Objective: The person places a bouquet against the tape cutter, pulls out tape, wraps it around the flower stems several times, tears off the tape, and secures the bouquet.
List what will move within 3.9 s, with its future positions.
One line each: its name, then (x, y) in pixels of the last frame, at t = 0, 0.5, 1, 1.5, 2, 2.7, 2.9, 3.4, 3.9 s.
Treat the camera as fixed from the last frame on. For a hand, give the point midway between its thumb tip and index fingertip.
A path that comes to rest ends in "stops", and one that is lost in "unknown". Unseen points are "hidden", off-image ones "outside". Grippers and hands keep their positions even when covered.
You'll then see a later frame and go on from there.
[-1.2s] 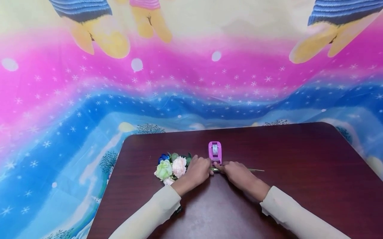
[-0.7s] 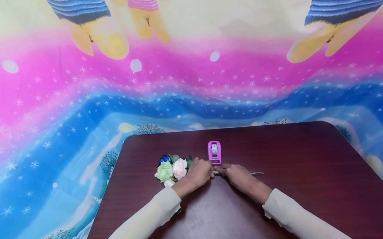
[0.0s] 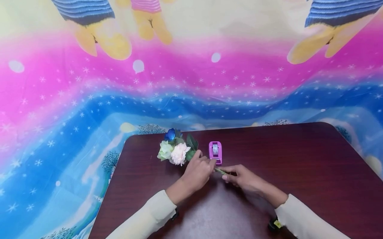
bouquet of artificial flowers: (183, 152) (185, 149) (184, 156) (182, 156) (184, 151) (186, 143) (190, 140) (187, 143) (187, 143)
left hand: (214, 165) (216, 164) (218, 166) (217, 166) (217, 164) (209, 168) (204, 169) (194, 170) (198, 170)
right hand: (221, 174) (224, 181) (224, 176) (222, 172) (221, 172) (212, 179) (207, 182) (194, 181) (198, 182)

